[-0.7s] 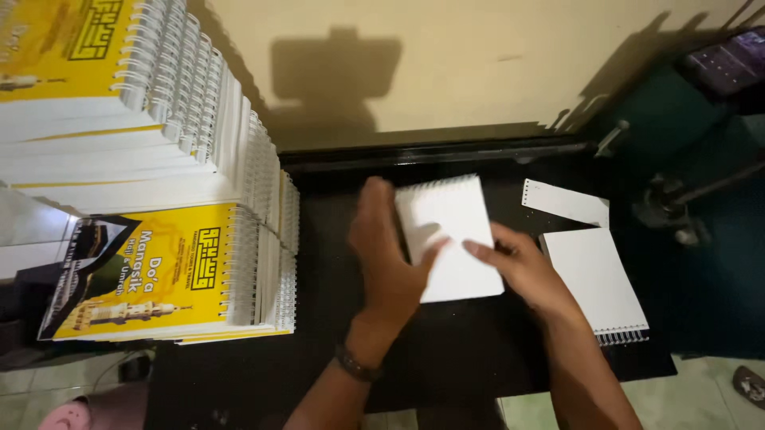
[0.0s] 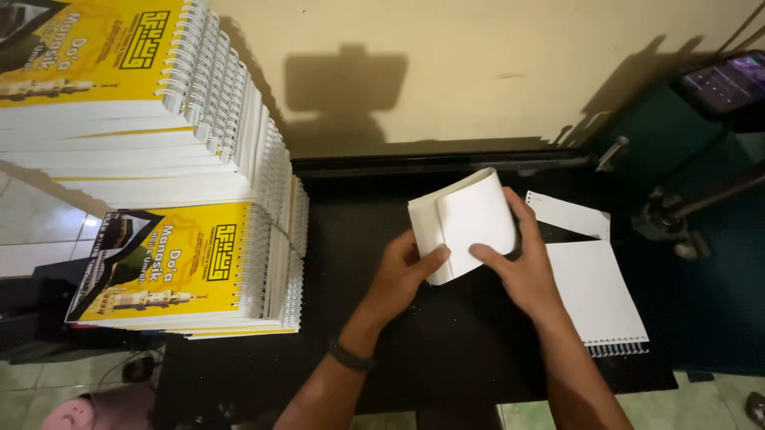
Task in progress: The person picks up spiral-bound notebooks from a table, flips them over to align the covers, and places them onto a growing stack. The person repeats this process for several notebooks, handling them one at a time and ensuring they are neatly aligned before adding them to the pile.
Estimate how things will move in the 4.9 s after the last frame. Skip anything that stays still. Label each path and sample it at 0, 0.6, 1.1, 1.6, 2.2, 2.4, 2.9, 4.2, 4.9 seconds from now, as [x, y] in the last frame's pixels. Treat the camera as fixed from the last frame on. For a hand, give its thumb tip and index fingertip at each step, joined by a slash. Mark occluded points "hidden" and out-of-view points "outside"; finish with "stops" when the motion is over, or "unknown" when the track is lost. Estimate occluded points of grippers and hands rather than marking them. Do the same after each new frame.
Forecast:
yellow-covered spiral notebook: [464, 227] [442, 217] [395, 198] [450, 242] [453, 238] [449, 238] [459, 231] [339, 305] [135, 263]
left hand: [449, 249]/[449, 233] [424, 237]/[418, 214] [385, 220]/[362, 196] [430, 246]/[402, 201] [429, 242]/[415, 226] [425, 241]/[415, 225] [426, 238]/[418, 222] [223, 405]/[214, 344] [35, 286]/[47, 256]
right hand: [467, 247]/[505, 193] [575, 218]/[583, 199] [480, 251]/[458, 268] [482, 249]/[481, 234] [495, 236]/[498, 209] [485, 240]/[495, 204] [465, 243]/[486, 221] [428, 295]/[429, 261] [210, 330]/[196, 252]

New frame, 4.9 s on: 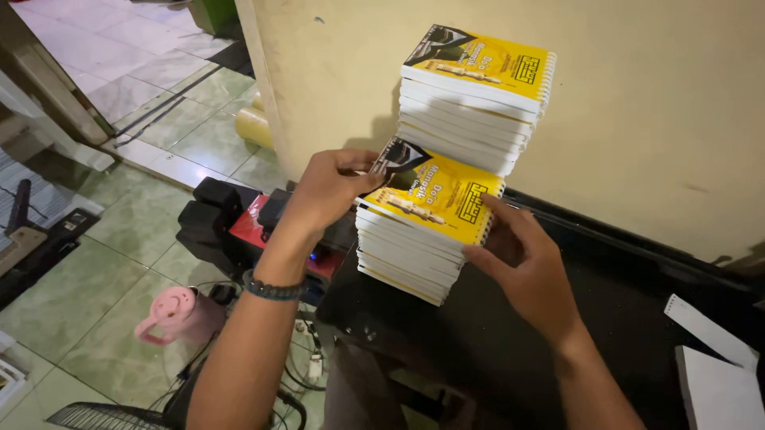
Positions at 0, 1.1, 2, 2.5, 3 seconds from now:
left hand: [382, 177]/[389, 165] [372, 209]/[365, 179] [379, 269]/[361, 250] stops
right hand: [471, 252]/[485, 199] [473, 240]/[482, 202] [462, 309]/[479, 269] [460, 307]/[474, 269] [468, 301]/[485, 262]

